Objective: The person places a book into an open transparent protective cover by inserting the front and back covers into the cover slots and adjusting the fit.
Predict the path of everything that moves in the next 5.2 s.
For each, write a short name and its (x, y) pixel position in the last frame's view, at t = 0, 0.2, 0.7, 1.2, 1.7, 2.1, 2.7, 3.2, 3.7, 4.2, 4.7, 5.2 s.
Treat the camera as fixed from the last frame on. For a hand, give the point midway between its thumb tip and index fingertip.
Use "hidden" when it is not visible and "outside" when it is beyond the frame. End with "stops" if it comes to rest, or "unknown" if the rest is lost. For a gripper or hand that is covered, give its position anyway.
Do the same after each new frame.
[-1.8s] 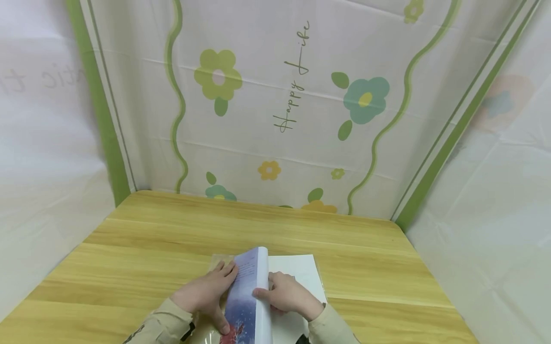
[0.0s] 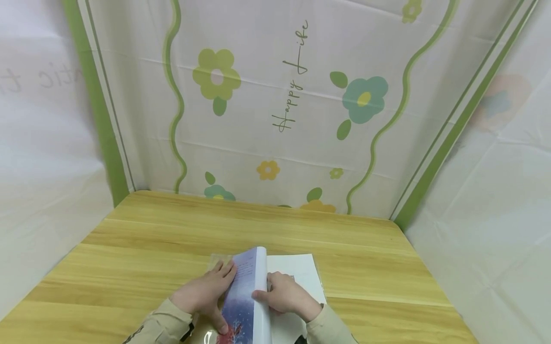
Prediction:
right hand: (256, 298) (256, 299) (255, 299) (254, 298) (253, 297) (255, 289) (256, 287) (255, 282) stops

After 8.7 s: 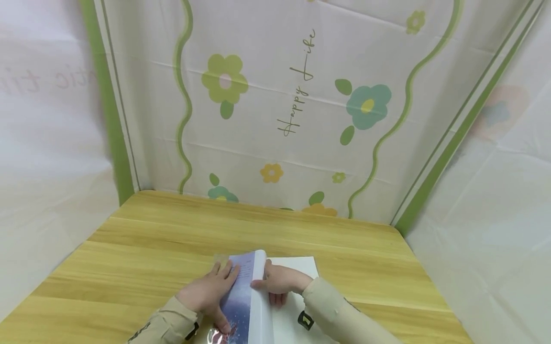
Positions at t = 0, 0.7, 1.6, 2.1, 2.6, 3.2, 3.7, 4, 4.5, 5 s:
right hand: (259, 275) (259, 276) (256, 283) (258, 279) (258, 279) (254, 285) (253, 287) (256, 283) (257, 282) (258, 275)

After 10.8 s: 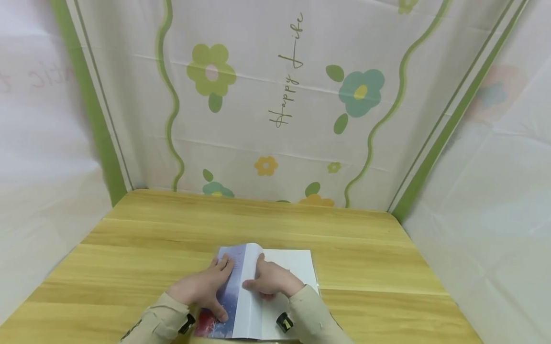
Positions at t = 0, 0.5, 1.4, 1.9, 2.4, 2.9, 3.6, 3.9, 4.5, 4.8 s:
right hand: (252, 272) (251, 272) (252, 272) (251, 272) (250, 273) (249, 273) (249, 274) (251, 278) (288, 256) (293, 256)

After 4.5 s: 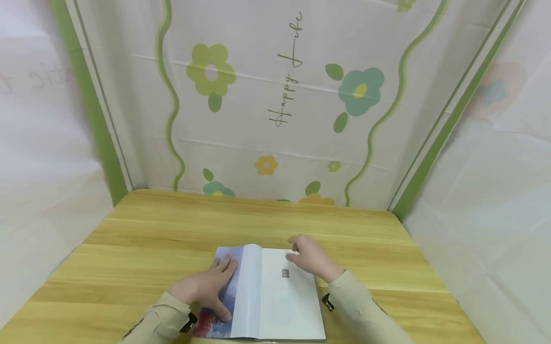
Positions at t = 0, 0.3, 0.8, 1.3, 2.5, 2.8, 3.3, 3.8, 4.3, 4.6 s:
right hand: (288, 254) (293, 255) (291, 261) (291, 266) (291, 265) (291, 264) (291, 265) (291, 262) (292, 263) (296, 253)

